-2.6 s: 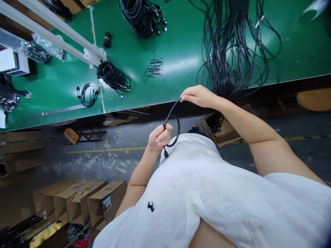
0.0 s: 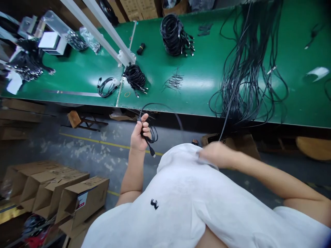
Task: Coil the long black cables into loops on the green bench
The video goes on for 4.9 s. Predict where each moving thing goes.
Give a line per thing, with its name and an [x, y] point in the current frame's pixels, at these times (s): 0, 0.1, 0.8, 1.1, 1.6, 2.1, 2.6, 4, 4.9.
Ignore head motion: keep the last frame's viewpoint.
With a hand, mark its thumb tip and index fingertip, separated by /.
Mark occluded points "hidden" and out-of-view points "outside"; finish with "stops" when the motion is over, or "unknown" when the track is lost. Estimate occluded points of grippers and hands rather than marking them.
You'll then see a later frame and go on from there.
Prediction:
long black cable: [148, 129] [153, 129] [159, 133] [159, 129] [157, 133] [185, 145] [156, 132] [161, 129] [156, 116]
left hand: [140, 119]/[145, 115] [151, 122]/[157, 121] [147, 130]/[151, 127] [164, 131]/[167, 129] [147, 127]/[153, 128] [173, 145]/[178, 151] [153, 127]/[157, 122] [153, 125]/[156, 131] [157, 115]/[159, 120]

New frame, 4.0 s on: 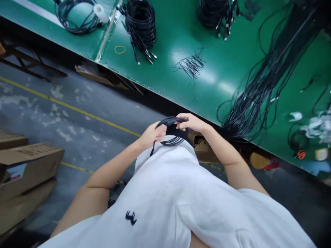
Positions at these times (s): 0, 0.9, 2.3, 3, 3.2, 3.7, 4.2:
long black cable: [172, 130] [163, 107] [152, 106] [157, 107] [162, 108] [160, 106] [173, 73]
left hand: [168, 125]/[165, 129] [165, 105]/[165, 111] [162, 113]/[164, 110] [169, 113]/[170, 99] [164, 106]/[166, 91] [167, 96]/[162, 90] [167, 88]/[163, 71]
right hand: [176, 127]/[175, 124] [198, 78]/[198, 79] [162, 114]/[161, 115] [167, 112]/[168, 110] [168, 101]/[168, 101] [169, 97]/[165, 99] [175, 85]/[173, 87]

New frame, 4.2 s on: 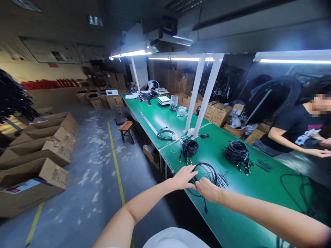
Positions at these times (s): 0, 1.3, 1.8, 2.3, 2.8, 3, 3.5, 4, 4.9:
long black cable: [204, 179] [198, 196] [210, 198] [193, 182] [199, 151] [192, 148] [192, 145] stops
left hand: [197, 188]/[197, 175] [200, 202]/[202, 203] [213, 186]/[209, 200] [192, 167]/[192, 169] [193, 142]/[194, 142] [190, 142]/[189, 140] [188, 143]/[188, 139] outside outside
right hand: [203, 189]/[201, 189] [203, 197]/[200, 199] [212, 189]/[209, 187] [203, 176]/[201, 185] [204, 166]/[203, 168] [204, 187]/[203, 190] [196, 244]/[195, 247] outside unknown

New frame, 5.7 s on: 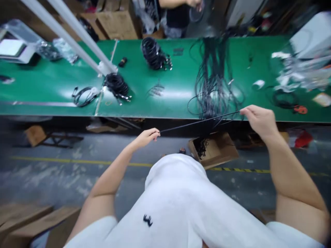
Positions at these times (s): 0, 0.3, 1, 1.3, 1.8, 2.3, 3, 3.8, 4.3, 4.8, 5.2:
long black cable: [199, 122] [169, 128] [166, 144] [135, 134] [171, 145] [133, 133] [162, 151] [158, 144] [135, 141] [134, 139] [158, 146]
left hand: [159, 134]/[158, 137] [149, 134]/[151, 133] [160, 135]/[162, 140] [116, 125]/[122, 118] [161, 140]/[165, 146] [118, 127]/[124, 123] [152, 145]/[155, 151] [160, 149]/[165, 152] [116, 132]/[120, 123] [144, 137]/[148, 135] [147, 143]/[153, 148]
right hand: [244, 108]/[242, 112] [208, 137]/[211, 140] [174, 129]/[174, 132] [191, 143]/[191, 146] [184, 129]/[183, 132] [196, 138]/[196, 140] [182, 131]/[180, 134] [174, 142]/[172, 144] [191, 144]/[191, 147] [182, 154]/[181, 154] [201, 120]/[201, 123]

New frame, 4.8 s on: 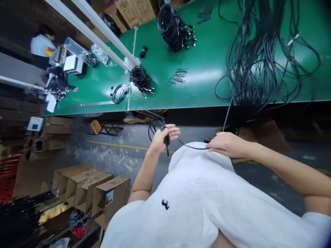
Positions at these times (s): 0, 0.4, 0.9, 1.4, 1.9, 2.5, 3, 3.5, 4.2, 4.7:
long black cable: [159, 132] [183, 139] [181, 135] [185, 139] [165, 135] [161, 144] [147, 147] [175, 145] [173, 142] [171, 147]
left hand: [169, 129]/[172, 127] [172, 137]/[178, 141] [190, 142]/[193, 145] [183, 144]/[192, 144] [152, 129]/[155, 118] [147, 153]/[155, 141] [134, 141]/[133, 131] [181, 150]/[181, 155] [167, 140]/[167, 145] [162, 143]/[165, 149]
right hand: [209, 147]/[208, 147] [236, 107]/[235, 110] [201, 151]/[207, 153] [223, 127]/[227, 133] [224, 133]/[223, 134] [173, 126]/[171, 120] [200, 134]/[200, 135] [183, 146]/[183, 145] [175, 137]/[171, 131] [172, 138]/[165, 135]

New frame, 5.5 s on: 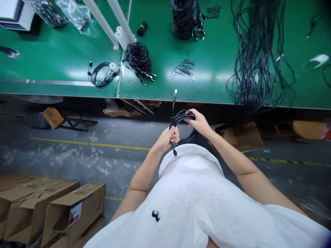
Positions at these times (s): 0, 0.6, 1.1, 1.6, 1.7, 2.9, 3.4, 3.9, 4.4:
long black cable: [184, 126] [189, 109] [179, 92] [161, 99] [161, 98] [171, 85] [169, 85] [169, 88] [171, 93]
left hand: [175, 125]/[175, 134] [185, 100]/[185, 109] [178, 88]/[179, 99] [164, 98]/[168, 105] [163, 98]/[168, 104] [175, 84]/[175, 89] [174, 80]/[176, 83] [174, 73]/[175, 80] [174, 81]/[175, 83]
right hand: [183, 120]/[185, 116] [187, 105]/[183, 105] [194, 78]/[195, 79] [194, 78]/[193, 78] [196, 77]/[195, 78] [174, 93]/[176, 95] [171, 89]/[173, 88] [168, 89]/[171, 90] [171, 88]/[173, 89]

